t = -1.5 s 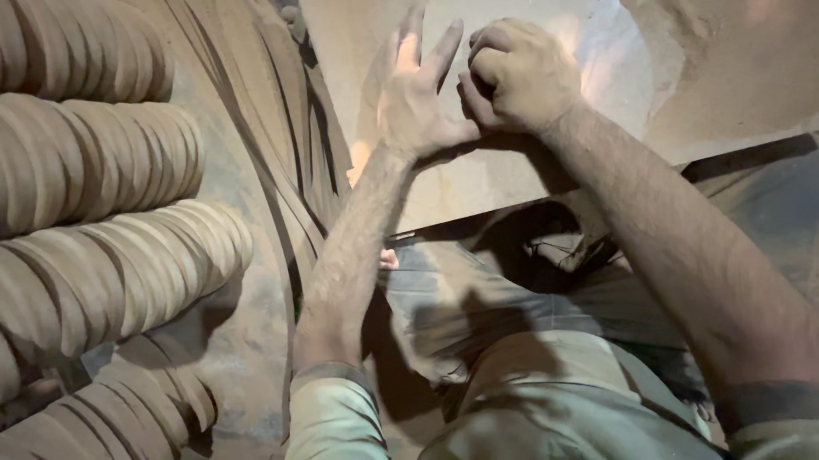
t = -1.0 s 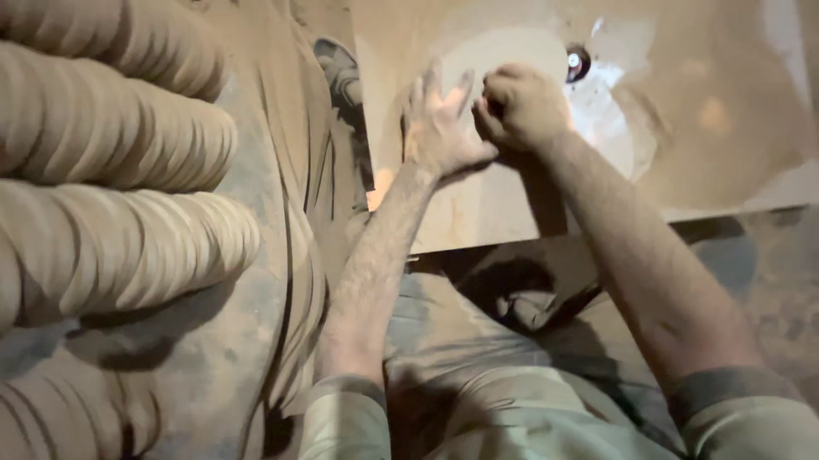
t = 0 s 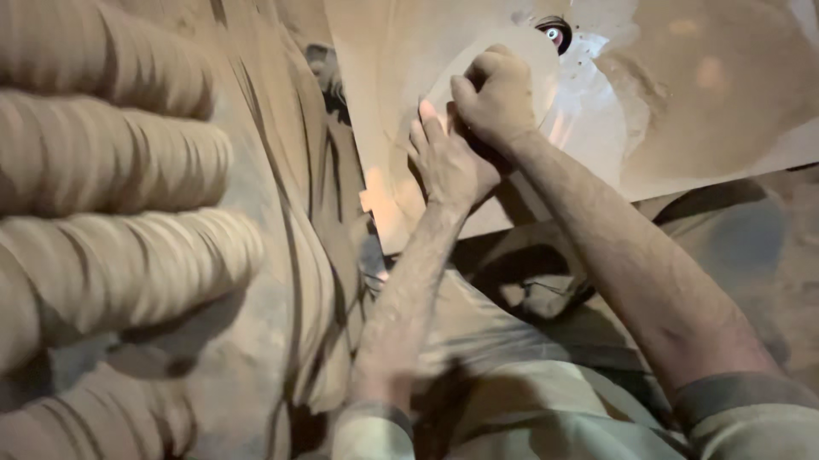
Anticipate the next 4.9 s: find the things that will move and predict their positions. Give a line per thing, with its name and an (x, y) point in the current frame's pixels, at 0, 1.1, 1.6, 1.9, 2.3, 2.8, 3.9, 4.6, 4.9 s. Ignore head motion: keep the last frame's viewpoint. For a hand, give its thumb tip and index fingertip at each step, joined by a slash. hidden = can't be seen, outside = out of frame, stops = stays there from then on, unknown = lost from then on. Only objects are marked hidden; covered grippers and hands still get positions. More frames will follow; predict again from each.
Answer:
oval wooden disc: (493, 96) (489, 80) (487, 92) (487, 72) (484, 75) (492, 103) (487, 58) (479, 43) (478, 52)
left hand: (499, 155)/(455, 96) (493, 136)/(449, 88) (463, 179)/(443, 95) (491, 166)/(450, 80) (506, 154)/(450, 78) (510, 177)/(456, 118) (491, 145)/(463, 98) (489, 113)/(457, 85) (487, 131)/(468, 114)
right hand: (457, 78)/(469, 84) (450, 64)/(462, 71) (461, 68)/(469, 78) (453, 45)/(466, 55) (452, 29)/(463, 47) (461, 75)/(470, 89) (424, 41)/(446, 57) (420, 0)/(444, 16) (429, 23)/(452, 36)

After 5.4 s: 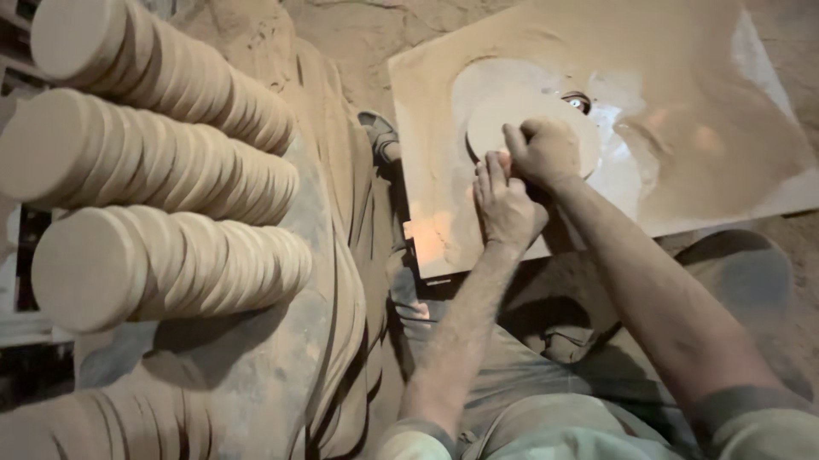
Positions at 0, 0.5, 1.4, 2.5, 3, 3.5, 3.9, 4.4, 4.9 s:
oval wooden disc: (532, 135) (528, 131) (512, 110) (522, 151) (513, 127) (522, 101) (523, 149) (528, 138) (514, 110)
left hand: (535, 191)/(516, 166) (498, 172)/(501, 115) (530, 170)/(485, 126) (525, 208)/(501, 147) (550, 184)/(516, 136) (553, 157)/(518, 102) (546, 196)/(510, 150) (509, 197)/(504, 169) (521, 163)/(512, 141)
right hand: (507, 126)/(520, 138) (493, 126)/(503, 139) (472, 94)/(485, 102) (495, 128)/(505, 142) (483, 107)/(490, 114) (486, 73)/(496, 83) (497, 118)/(507, 134) (491, 114)/(503, 126) (465, 89)/(476, 94)

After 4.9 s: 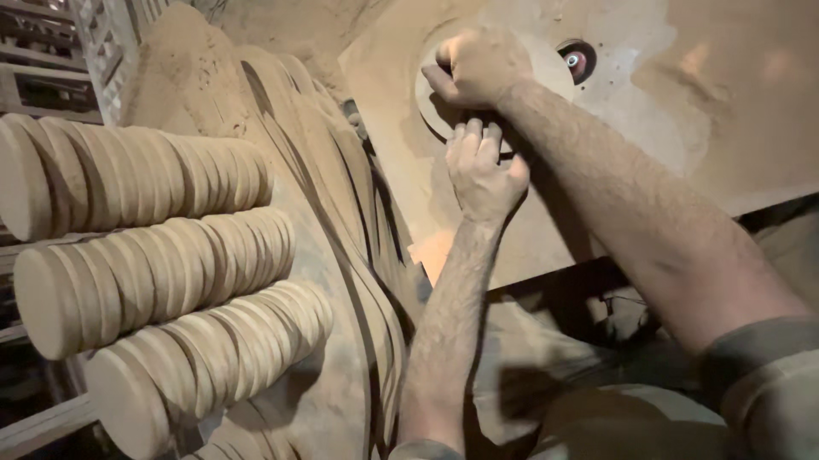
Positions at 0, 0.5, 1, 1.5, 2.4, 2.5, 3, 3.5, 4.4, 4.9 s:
oval wooden disc: (494, 87) (488, 98) (500, 108) (500, 88) (509, 143) (510, 142) (505, 141) (502, 101) (504, 114) (502, 97)
left hand: (515, 152)/(497, 130) (517, 160)/(505, 157) (500, 176)/(475, 129) (510, 149)/(437, 78) (500, 166)/(480, 157) (517, 182)/(483, 160) (475, 221)/(465, 143) (526, 179)/(472, 129) (497, 176)/(477, 151) (459, 65)/(458, 40)
right hand: (430, 75)/(446, 73) (435, 80)/(459, 84) (458, 102)/(476, 109) (444, 89)/(467, 92) (455, 101)/(476, 107) (456, 105)/(478, 109) (445, 119)/(465, 118) (427, 79)/(444, 84) (465, 101)/(474, 92) (455, 121)/(467, 79)

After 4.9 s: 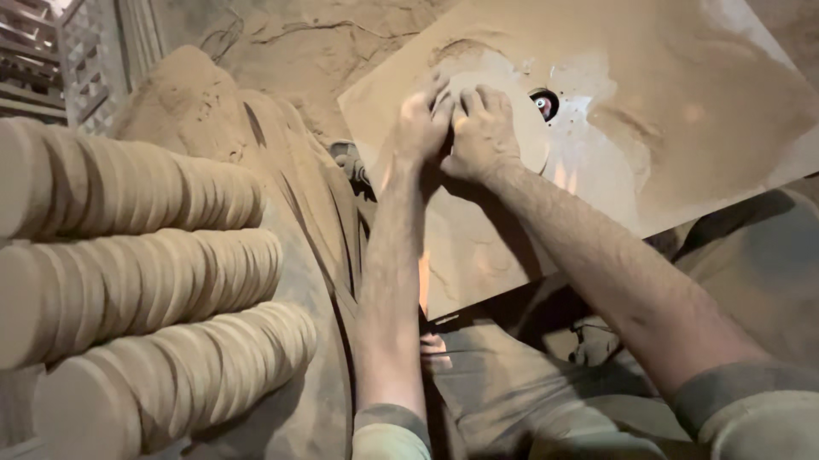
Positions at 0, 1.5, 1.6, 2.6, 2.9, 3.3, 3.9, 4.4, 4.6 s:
oval wooden disc: (486, 130) (506, 292) (507, 309) (163, 385) (152, 389) (149, 407) hidden hidden hidden
left hand: (449, 101)/(448, 81) (540, 345)/(513, 315) (532, 366)/(513, 336) (182, 402)/(167, 440) (200, 350)/(162, 432) (204, 357)/(148, 435) outside outside (389, 423)/(393, 395)
right hand: (444, 148)/(456, 112) (464, 211)/(455, 192) (473, 231)/(466, 214) (601, 296)/(599, 283) (605, 282)/(608, 267) (609, 292)/(618, 284) (635, 308)/(640, 290) (592, 335)/(585, 309) (587, 358)/(564, 308)

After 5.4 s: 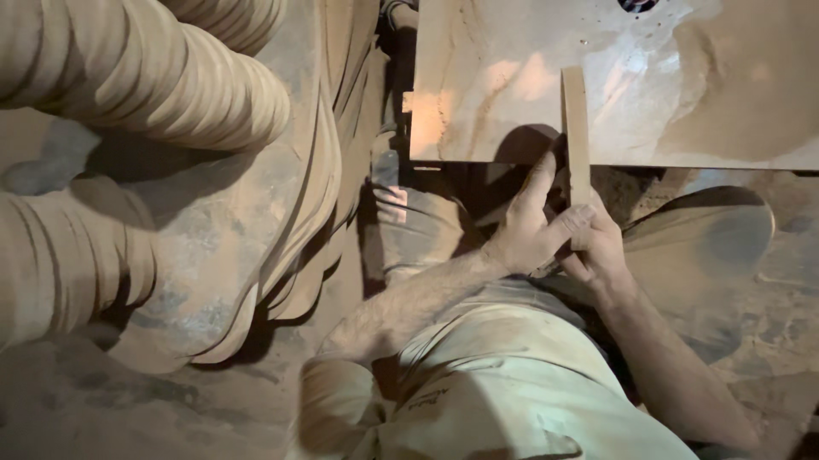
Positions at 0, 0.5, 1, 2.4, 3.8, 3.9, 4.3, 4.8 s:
oval wooden disc: (577, 156) (563, 152) (610, 100) (592, 40) (587, 10) (590, 8) outside outside
left hand: (587, 208)/(553, 144) (564, 216)/(540, 152) (525, 173)/(533, 104) (513, 115)/(575, 34) (570, 102)/(551, 12) (574, 99)/(550, 11) (582, 90)/(547, 14) (550, 73)/(534, 13)
right hand: (569, 221)/(565, 176) (569, 201)/(554, 169) (588, 160)/(629, 128) (549, 149)/(606, 95) (628, 111)/(610, 65) (627, 103)/(611, 60) (636, 93)/(617, 49) (603, 69)/(600, 47)

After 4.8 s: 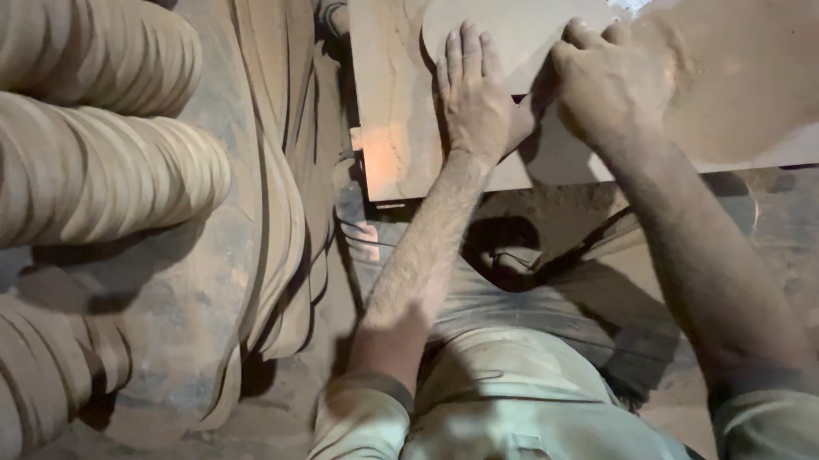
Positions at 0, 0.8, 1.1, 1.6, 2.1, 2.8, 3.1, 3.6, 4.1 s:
oval wooden disc: (518, 32) (533, 24) (530, 16) (532, 10) (521, 2) (540, 53) (538, 50) (533, 30) (528, 12)
left hand: (516, 93)/(482, 35) (487, 103)/(483, 8) (485, 96)/outside (511, 105)/(484, 11) (519, 108)/(485, 43) (524, 149)/(513, 76) (522, 152)/(542, 50) (561, 124)/(533, 66) (520, 99)/(500, 54)
right hand: (573, 81)/(565, 55) outside outside outside outside outside/(521, 15) (506, 13)/(515, 6) outside outside

